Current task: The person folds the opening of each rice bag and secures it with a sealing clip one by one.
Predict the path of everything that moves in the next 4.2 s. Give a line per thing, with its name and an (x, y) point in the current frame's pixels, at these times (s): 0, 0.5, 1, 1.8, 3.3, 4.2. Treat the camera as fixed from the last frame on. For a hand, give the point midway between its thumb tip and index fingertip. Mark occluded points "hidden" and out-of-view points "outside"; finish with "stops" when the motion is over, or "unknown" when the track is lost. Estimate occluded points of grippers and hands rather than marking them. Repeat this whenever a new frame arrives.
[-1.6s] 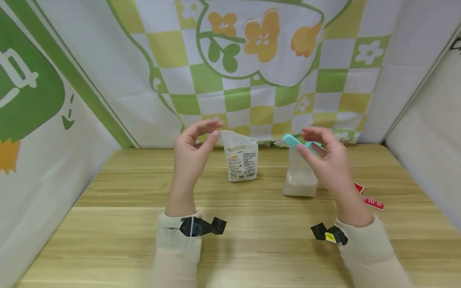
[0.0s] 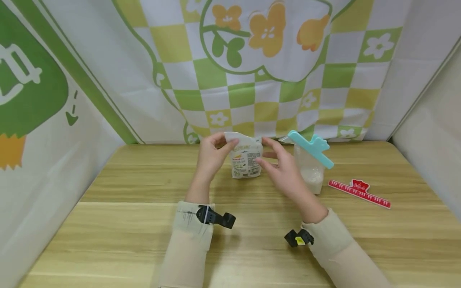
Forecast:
white printed rice bag: (246, 157) (245, 160) (248, 167) (254, 183) (258, 187) (257, 187)
left hand: (231, 140) (230, 143) (235, 150) (238, 163) (247, 165) (250, 164)
right hand: (252, 148) (252, 152) (258, 156) (264, 170) stops

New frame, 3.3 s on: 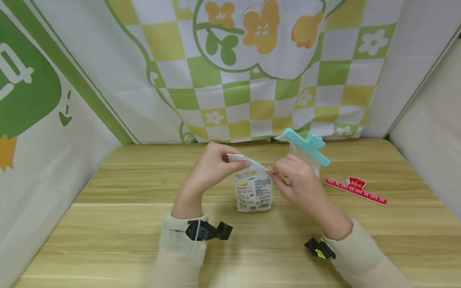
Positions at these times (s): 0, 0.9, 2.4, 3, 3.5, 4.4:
left hand: (243, 163) (245, 163) (245, 161) (248, 163) (250, 164) (254, 162)

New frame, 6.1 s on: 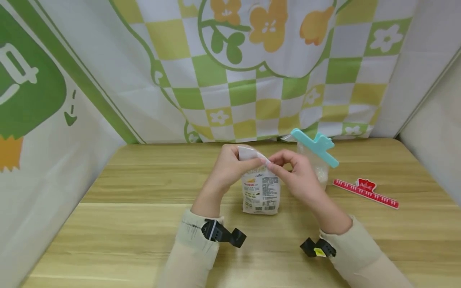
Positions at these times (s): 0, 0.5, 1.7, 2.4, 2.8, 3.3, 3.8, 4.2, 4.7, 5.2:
right hand: (261, 163) (261, 165) (265, 173) stops

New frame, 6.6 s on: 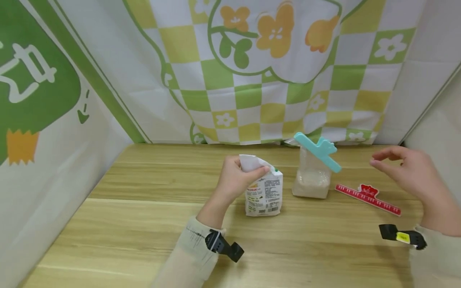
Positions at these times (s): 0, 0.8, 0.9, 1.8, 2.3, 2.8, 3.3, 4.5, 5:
red and white sealing clip: (368, 198) (368, 198) (368, 198) (367, 197) (369, 196) (371, 194) (368, 194) (333, 185) (321, 183)
right hand: (361, 159) (363, 184) (362, 186) (364, 192) (363, 187) (364, 189) (364, 188) (331, 183) (322, 182)

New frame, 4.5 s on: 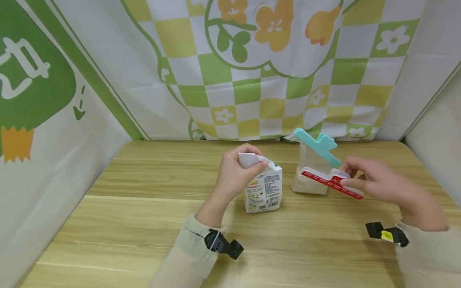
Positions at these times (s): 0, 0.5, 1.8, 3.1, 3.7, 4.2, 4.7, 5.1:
red and white sealing clip: (333, 182) (321, 180) (304, 179) (295, 178) (294, 176) (292, 175) (289, 174) (288, 173)
right hand: (331, 179) (322, 179) (304, 177) (295, 175) (293, 174) (291, 171) (289, 170) (287, 169)

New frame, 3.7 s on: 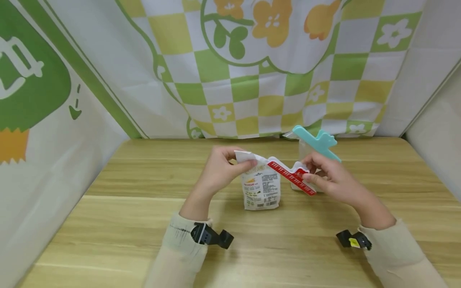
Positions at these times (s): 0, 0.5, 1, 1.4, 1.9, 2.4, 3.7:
red and white sealing clip: (293, 174) (291, 174) (289, 172) (287, 171) (283, 170) (276, 166) (264, 160)
right hand: (293, 172) (290, 169) (288, 168) (286, 167) (283, 166) (278, 163) (267, 158)

